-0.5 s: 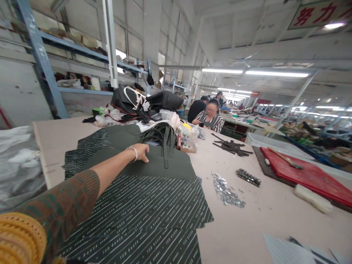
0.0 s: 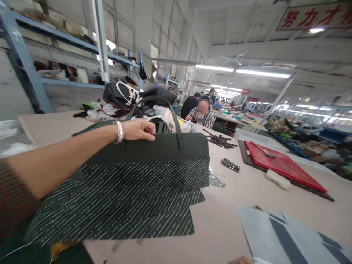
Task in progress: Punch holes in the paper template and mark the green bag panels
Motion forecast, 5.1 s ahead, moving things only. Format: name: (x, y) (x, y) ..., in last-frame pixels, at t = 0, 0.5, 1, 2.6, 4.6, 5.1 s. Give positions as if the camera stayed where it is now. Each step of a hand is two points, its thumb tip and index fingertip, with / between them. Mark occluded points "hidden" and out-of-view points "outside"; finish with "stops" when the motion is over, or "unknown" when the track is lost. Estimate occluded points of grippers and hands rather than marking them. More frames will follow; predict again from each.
green bag panel with strap and white backing: (129, 180) outside outside outside hidden hidden
left hand: (156, 140)/(150, 138) (219, 245)/(212, 241) outside outside unknown

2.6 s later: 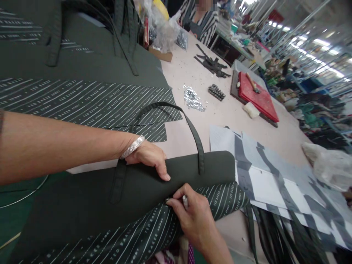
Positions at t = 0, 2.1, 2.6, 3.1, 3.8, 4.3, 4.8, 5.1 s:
green bag panel with strap and white backing: (135, 213) hidden hidden hidden (125, 153) (127, 152) (130, 152) (128, 149)
white-handled awl: (185, 200) hidden hidden hidden (160, 153) (159, 149) (160, 145) (160, 144)
right hand: (172, 201)/(176, 205) (193, 110)/(190, 109) (188, 111)/(191, 109) (187, 108)/(189, 109) (153, 151)/(153, 157) (152, 150)/(153, 153) (153, 151)/(156, 156) (153, 151)/(155, 157)

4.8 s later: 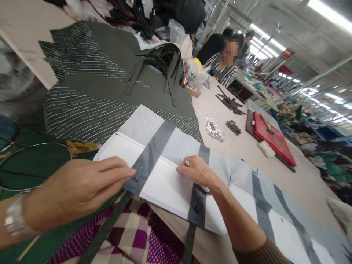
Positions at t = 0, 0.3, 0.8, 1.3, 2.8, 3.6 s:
green bag panel with strap and white backing: (163, 165) (164, 162) (163, 161) (162, 160) (158, 159) (157, 159)
white-handled awl: (189, 164) (189, 164) (187, 165) (186, 165) (194, 170) (184, 168)
left hand: (118, 178)/(132, 174) (166, 180)/(173, 178) (167, 180)/(174, 177) (167, 180)/(175, 176) stops
right hand: (182, 168)/(183, 174) (182, 169)/(183, 174) (181, 167)/(181, 173) (180, 167)/(185, 173) (218, 158)/(215, 163) (220, 157)/(207, 159)

